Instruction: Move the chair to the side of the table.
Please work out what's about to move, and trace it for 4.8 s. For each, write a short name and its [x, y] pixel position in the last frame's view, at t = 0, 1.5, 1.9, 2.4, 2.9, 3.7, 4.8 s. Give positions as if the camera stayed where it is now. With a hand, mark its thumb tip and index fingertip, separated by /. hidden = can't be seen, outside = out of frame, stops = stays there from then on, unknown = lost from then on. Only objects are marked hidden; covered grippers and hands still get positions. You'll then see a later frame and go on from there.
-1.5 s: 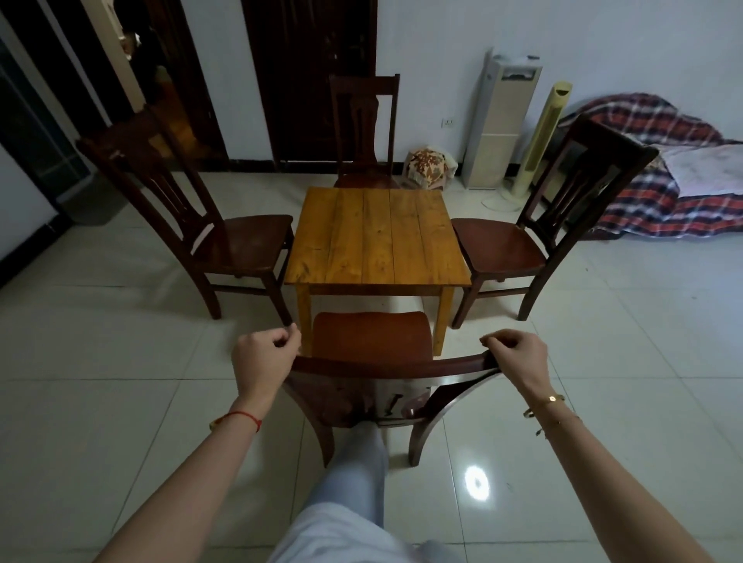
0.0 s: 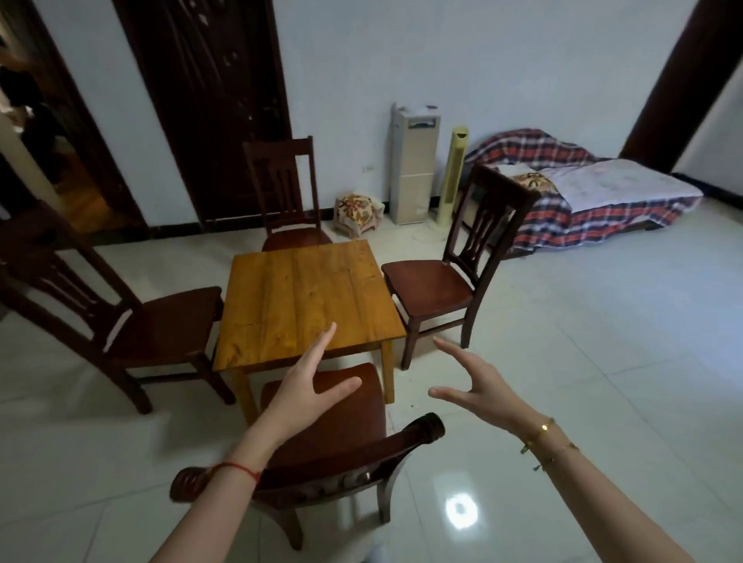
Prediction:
dark wooden chair: [455, 273] [455, 273] [455, 273] [455, 273] [455, 273] [455, 273] [440, 270]
left hand: [360, 378]/[335, 321] [608, 218]/[586, 188] [608, 192]/[580, 172] [565, 176]/[540, 165] [513, 158]/[495, 150] [516, 145]/[504, 142] [520, 192]/[508, 193]
right hand: [429, 391]/[433, 339] [631, 221]/[621, 198] [629, 191]/[611, 173] [576, 174]/[558, 162] [515, 152]/[499, 146] [504, 150]/[489, 148] [501, 180]/[489, 185]

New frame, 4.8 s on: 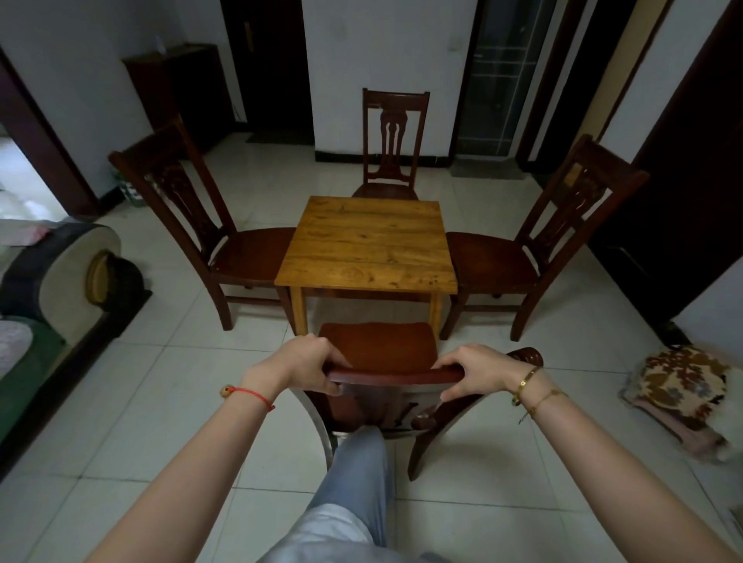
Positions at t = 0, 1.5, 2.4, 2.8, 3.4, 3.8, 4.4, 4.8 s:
dark wooden chair: [381, 377] [372, 357] [464, 312] stops
left hand: [343, 390]/[355, 367] [324, 350]/[332, 328] [517, 236]/[506, 185] [641, 210]/[632, 165] [709, 166]/[696, 133] [709, 147]/[688, 120] [647, 133]/[626, 115] [633, 110]/[608, 100]
right hand: [438, 398]/[429, 369] [406, 351]/[400, 333] [582, 257]/[580, 220] [700, 227]/[697, 196] outside outside/[723, 137] [674, 129]/[649, 116] [638, 113]/[613, 104]

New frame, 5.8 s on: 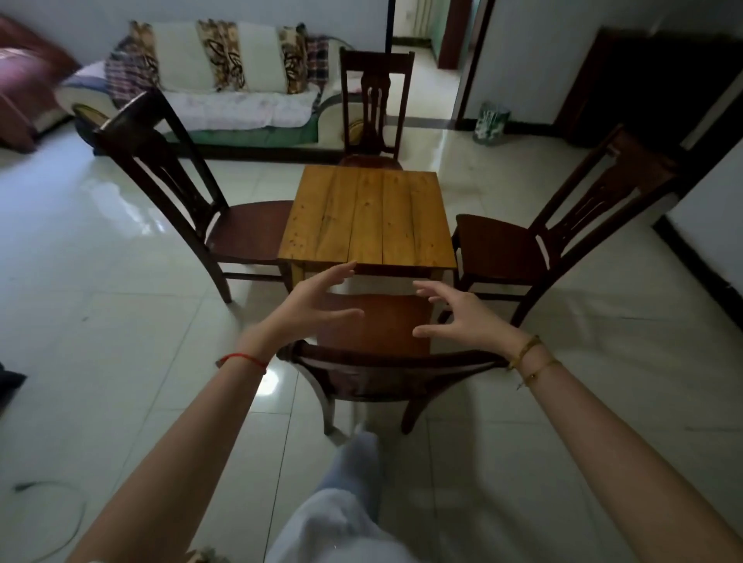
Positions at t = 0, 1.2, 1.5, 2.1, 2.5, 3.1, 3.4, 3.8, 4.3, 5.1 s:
dark wooden chair: [371, 354] [365, 335] [359, 332] [375, 347] stops
left hand: [359, 315]/[355, 265] [317, 342]/[314, 337] [303, 334]/[310, 327] [354, 283]/[343, 242] [475, 266]/[450, 208] [637, 194]/[585, 157] [681, 161]/[629, 132] [722, 145]/[679, 119] [707, 132]/[672, 110] [688, 98]/[649, 91]
right hand: [411, 333]/[415, 284] [403, 349]/[389, 334] [392, 339]/[378, 323] [406, 302]/[407, 271] [519, 282]/[521, 245] [642, 220]/[639, 189] [682, 187]/[669, 160] outside/[709, 135] [718, 141]/[685, 122] [671, 108]/[645, 94]

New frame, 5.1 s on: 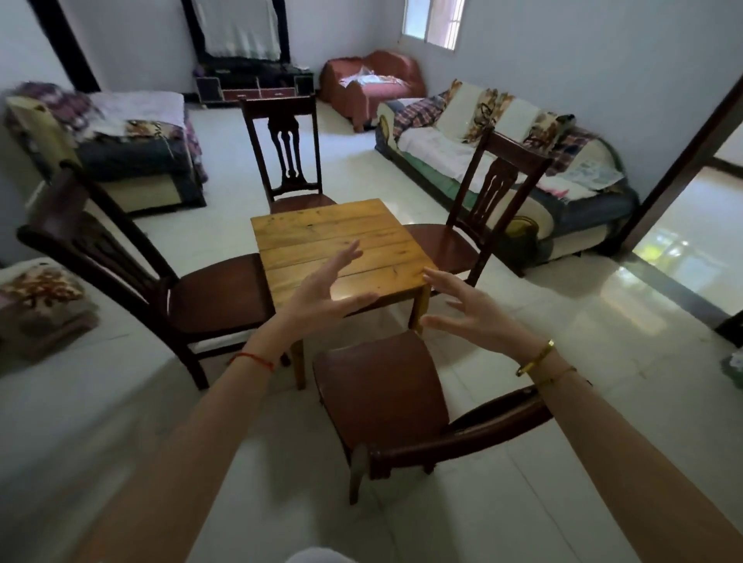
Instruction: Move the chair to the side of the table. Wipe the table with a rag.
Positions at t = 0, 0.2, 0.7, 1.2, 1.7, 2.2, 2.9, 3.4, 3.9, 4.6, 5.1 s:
dark wooden chair: [395, 418] [395, 418] [395, 418] [401, 407] [401, 406] [403, 378] [408, 374] [416, 376] [416, 376] hidden hidden
left hand: [379, 298]/[359, 243] [431, 332]/[388, 276] [472, 434]/[420, 361] [455, 473]/[427, 405] [446, 463]/[446, 438] [451, 410]/[451, 391] [479, 388]/[457, 357] [552, 296]/[507, 265] [642, 252]/[618, 224] [674, 181]/[665, 162] [664, 137]/[650, 126]
right hand: [420, 321]/[423, 270] [477, 345]/[461, 291] [537, 403]/[503, 344] [535, 445]/[491, 395] [527, 431]/[514, 416] [526, 380]/[513, 370] [533, 375]/[516, 360] [589, 309]/[572, 289] [686, 267]/[670, 250] [716, 191]/[711, 178] [691, 140]/[684, 130]

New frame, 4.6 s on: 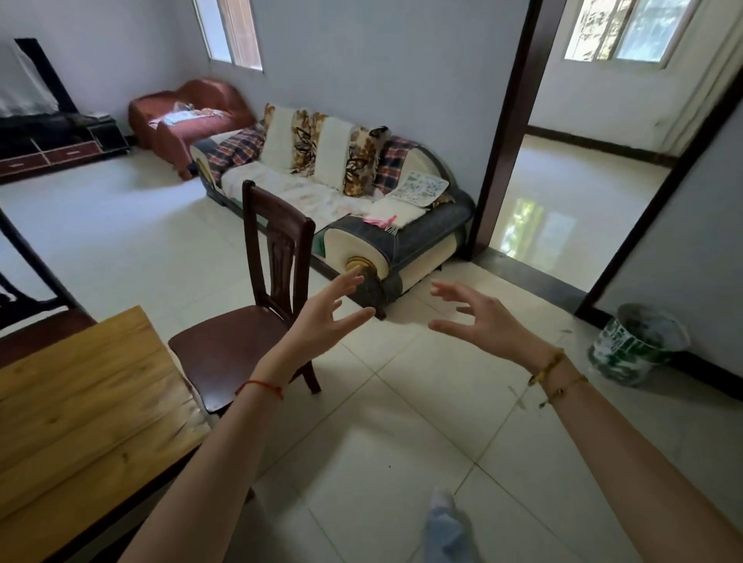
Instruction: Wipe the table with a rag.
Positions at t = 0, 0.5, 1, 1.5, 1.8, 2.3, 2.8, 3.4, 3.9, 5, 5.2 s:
white rag with pink trim: [378, 221] [378, 221] [378, 221] [378, 221] [378, 221] [378, 221] [382, 220] [371, 196] [353, 122] [280, 142] [237, 182]
left hand: [371, 313]/[361, 270] [397, 192]/[383, 174] [383, 159]/[375, 148] [373, 155]/[367, 150] [374, 173]/[368, 170] [374, 209]/[369, 207] [375, 216]/[370, 216] [369, 188]/[372, 185] [344, 114]/[344, 113] [267, 122]/[263, 120] [216, 162]/[213, 160]
right hand: [430, 324]/[432, 282] [431, 188]/[426, 170] [407, 157]/[404, 149] [390, 155]/[387, 150] [385, 167]/[380, 164] [378, 199]/[372, 196] [379, 206]/[374, 203] [373, 190]/[371, 188] [352, 116]/[351, 109] [261, 111]/[259, 114] [210, 153]/[210, 155]

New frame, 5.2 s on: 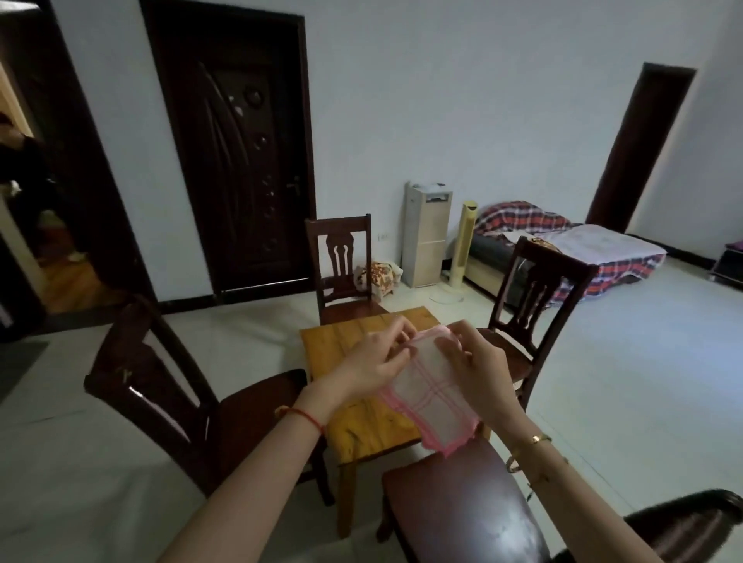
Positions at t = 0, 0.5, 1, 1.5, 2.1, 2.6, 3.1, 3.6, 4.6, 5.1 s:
white rag with pink trim: [432, 389] [379, 316] [378, 308] [387, 340] [397, 348] [401, 349] [406, 330] [419, 314] [434, 340] [434, 349]
left hand: [417, 346]/[418, 341] [374, 295]/[375, 289] [374, 295]/[375, 293] [383, 332]/[388, 324] [393, 341]/[395, 335] [380, 343]/[383, 337] [387, 330]/[392, 324] [385, 328]/[388, 323] [403, 341]/[407, 336] [401, 343]/[405, 339]
right hand: [444, 339]/[444, 340] [388, 301]/[390, 298] [386, 296]/[389, 295] [395, 331]/[398, 330] [409, 341]/[407, 337] [390, 353]/[393, 345] [400, 331]/[400, 327] [412, 314]/[415, 309] [437, 346]/[430, 334] [437, 356]/[430, 342]

